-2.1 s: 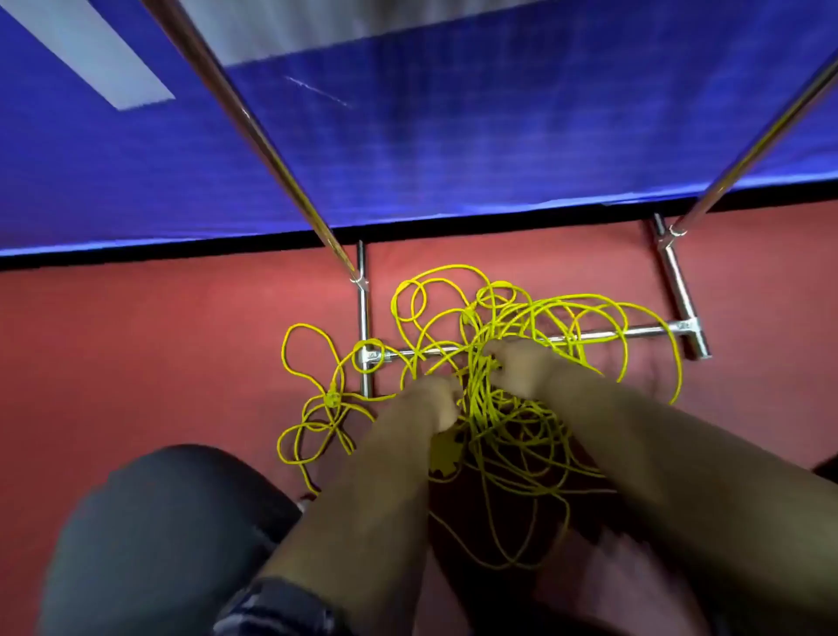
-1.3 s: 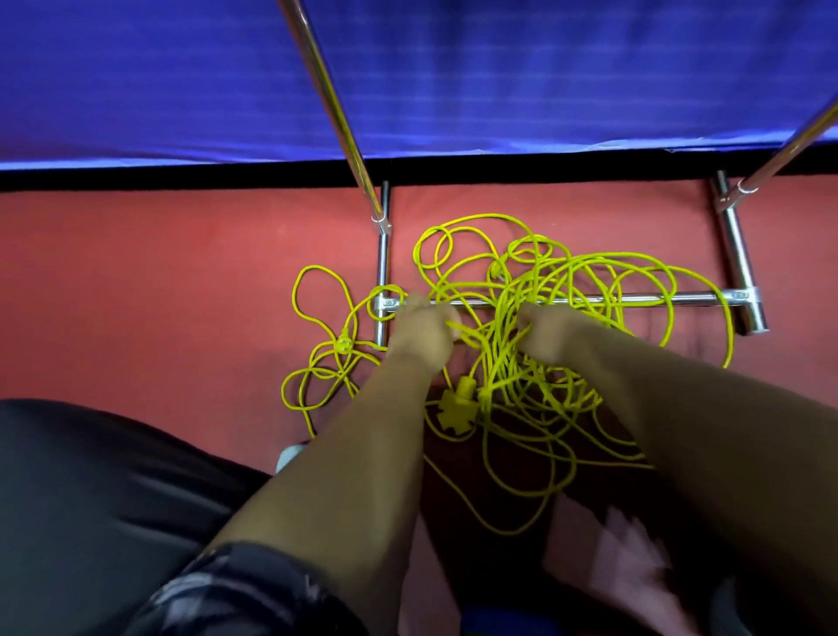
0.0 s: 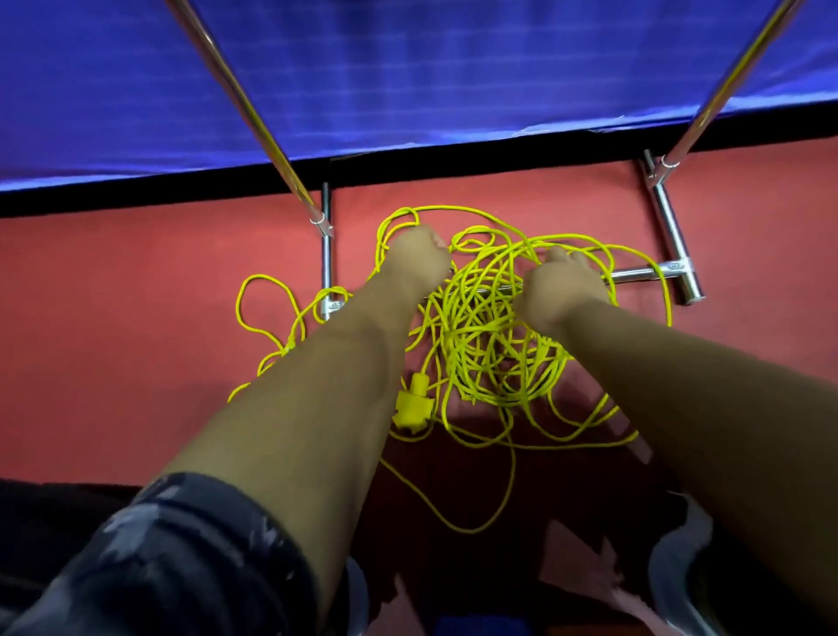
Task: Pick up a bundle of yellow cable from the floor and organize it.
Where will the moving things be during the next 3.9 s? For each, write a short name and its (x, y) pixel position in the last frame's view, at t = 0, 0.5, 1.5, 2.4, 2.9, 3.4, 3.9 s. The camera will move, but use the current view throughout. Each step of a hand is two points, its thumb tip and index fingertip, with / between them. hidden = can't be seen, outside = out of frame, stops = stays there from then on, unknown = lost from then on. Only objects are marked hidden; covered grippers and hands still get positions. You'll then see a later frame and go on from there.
yellow extension cable: (491, 334) (494, 329) (501, 348) (507, 362) (518, 347) (541, 365) (552, 396)
left hand: (435, 253)/(440, 259) (456, 270)/(454, 240) (444, 316)/(434, 326) (474, 285)/(465, 299) (459, 194)/(459, 185) outside (418, 45)/outside
right hand: (520, 297)/(534, 289) (514, 255)/(528, 262) (523, 279)/(531, 283) (530, 300)/(524, 306) (509, 185)/(525, 194) outside/(546, 36) (545, 21)/(591, 86)

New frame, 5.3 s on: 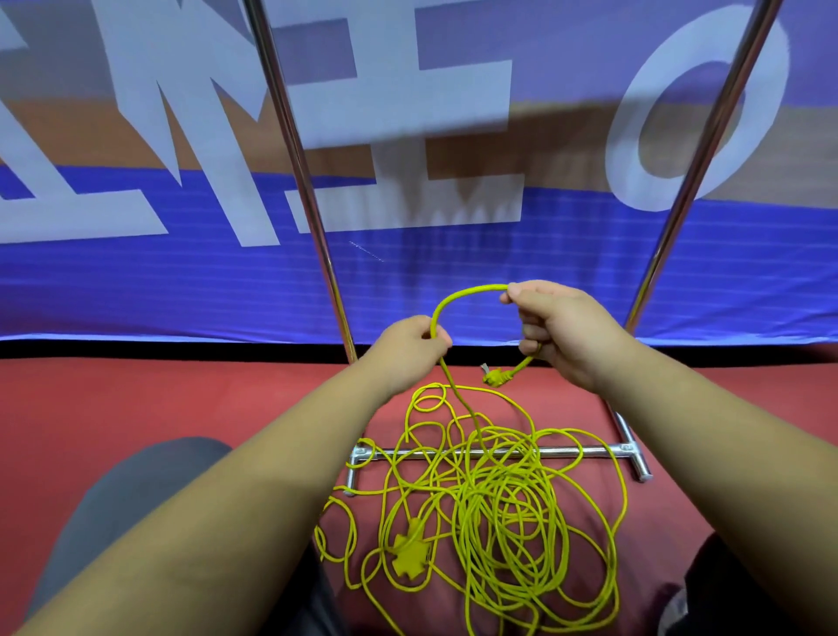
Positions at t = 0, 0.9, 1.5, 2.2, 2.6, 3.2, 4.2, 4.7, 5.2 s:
yellow extension cable: (487, 492) (492, 485) (488, 484) (498, 491) (494, 487) (492, 486) (503, 483) (508, 489) (501, 484)
left hand: (444, 340)/(448, 344) (478, 325)/(464, 319) (430, 296)/(430, 307) (518, 397)/(528, 413) (458, 329)/(455, 343) (455, 307)/(456, 326) (497, 456)/(516, 425) (463, 387)/(439, 409) (468, 349)/(478, 338)
right hand: (511, 288)/(503, 301) (514, 344)/(499, 307) (477, 342)/(474, 360) (528, 278)/(524, 290) (519, 335)/(522, 344) (478, 333)/(475, 351) (516, 245)/(493, 253) (555, 270)/(546, 288) (530, 315)/(529, 328)

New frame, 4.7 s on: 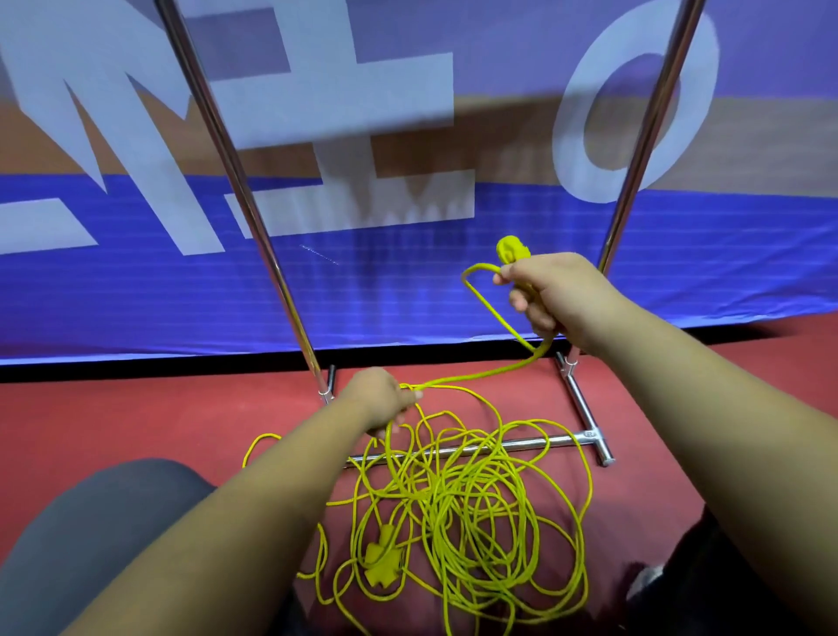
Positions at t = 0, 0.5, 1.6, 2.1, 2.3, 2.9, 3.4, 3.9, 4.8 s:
yellow extension cable: (469, 496) (462, 491) (461, 486) (461, 484) (459, 486) (457, 485) stops
left hand: (422, 392)/(399, 416) (424, 354)/(433, 341) (440, 393)/(443, 405) (430, 335)/(439, 338) (443, 347)/(459, 350) (463, 445)/(450, 442) (403, 436)/(407, 450) (423, 340)/(419, 351) (449, 430)/(461, 426)
right hand: (504, 271)/(496, 288) (483, 316)/(483, 329) (476, 276)/(494, 279) (480, 330)/(471, 336) (485, 320)/(474, 329) (481, 301)/(473, 310) (496, 272)/(482, 285) (459, 348)/(459, 364) (457, 300)/(464, 305)

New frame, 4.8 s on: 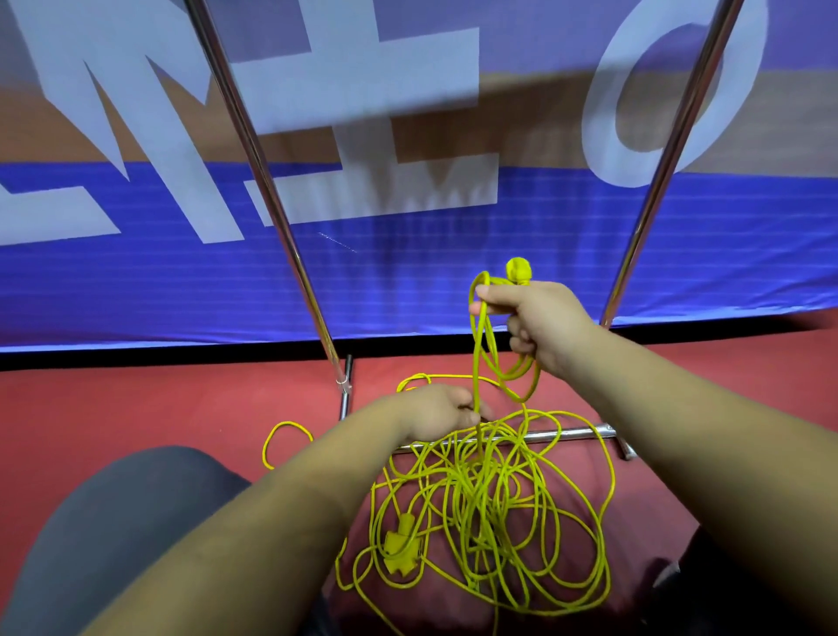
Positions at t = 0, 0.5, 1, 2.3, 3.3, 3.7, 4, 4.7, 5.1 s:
yellow extension cable: (482, 469) (478, 467) (474, 467) (480, 471) (474, 458) (469, 462) stops
left hand: (472, 420)/(484, 416) (415, 305)/(418, 320) (462, 327)/(457, 333) (463, 457)/(465, 453) (420, 285)/(421, 291) (426, 305)/(431, 305) (408, 292)/(417, 311) (441, 315)/(433, 324) (426, 356)/(437, 357)
right hand: (482, 287)/(490, 292) (503, 316)/(506, 321) (483, 320)/(479, 324) (496, 280)/(502, 286) (477, 313)/(477, 326) (445, 350)/(461, 346) (453, 339)/(458, 347) (440, 352)/(441, 369) (470, 317)/(473, 324)

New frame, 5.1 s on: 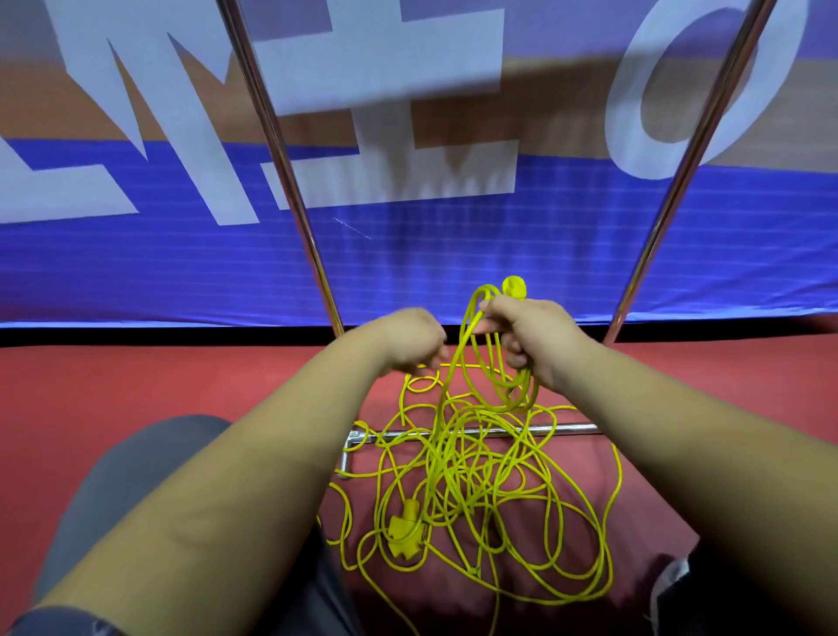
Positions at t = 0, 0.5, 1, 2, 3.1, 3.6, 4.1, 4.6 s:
yellow extension cable: (474, 449) (478, 441) (475, 442) (484, 439) (490, 430) (477, 432) stops
left hand: (439, 343)/(449, 345) (398, 296)/(403, 308) (443, 310)/(452, 305) (422, 414)/(449, 423) (395, 191)/(427, 181) (381, 298)/(387, 305) (390, 297)/(388, 304) (445, 328)/(460, 335)
right hand: (484, 305)/(486, 312) (527, 265)/(529, 292) (495, 291)/(498, 305) (526, 265)/(524, 273) (531, 249)/(524, 265) (510, 286)/(533, 292) (491, 328)/(508, 331) (485, 318)/(486, 323)

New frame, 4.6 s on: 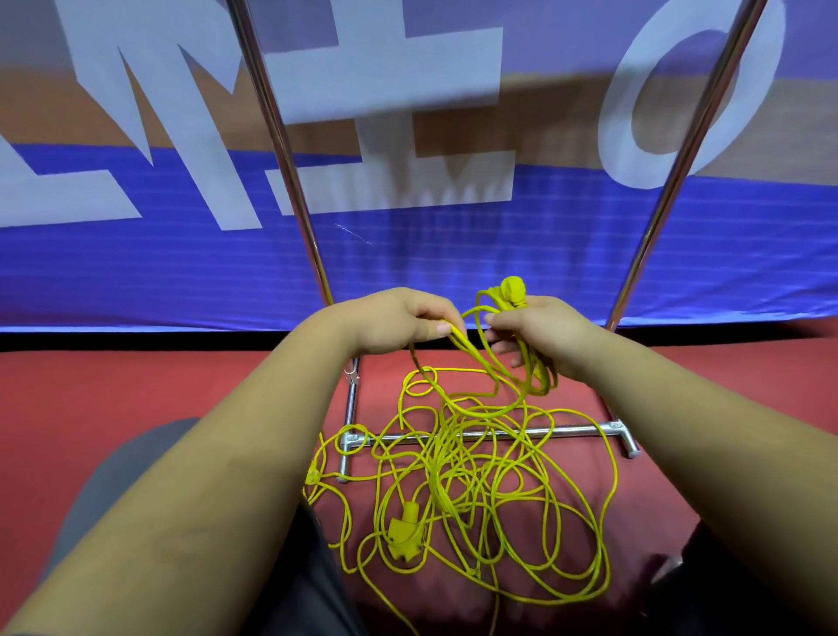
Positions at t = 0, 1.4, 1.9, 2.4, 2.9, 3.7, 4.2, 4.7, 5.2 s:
yellow extension cable: (478, 435) (487, 427) (493, 431) (491, 431) (492, 436) (496, 438) (495, 438) (495, 434) (505, 427)
left hand: (448, 329)/(462, 336) (482, 329)/(464, 323) (474, 359)/(440, 378) (453, 322)/(429, 324) (448, 292)/(439, 298) (464, 312)/(467, 286) (463, 305)/(453, 316) (454, 292)/(433, 304) (473, 430)/(475, 383)
right hand: (486, 320)/(487, 326) (485, 327)/(468, 331) (491, 301)/(487, 316) (499, 278)/(497, 306) (498, 292)/(488, 313) (497, 286)/(492, 312) (492, 289)/(484, 312) (497, 287)/(492, 305) (550, 242)/(554, 245)

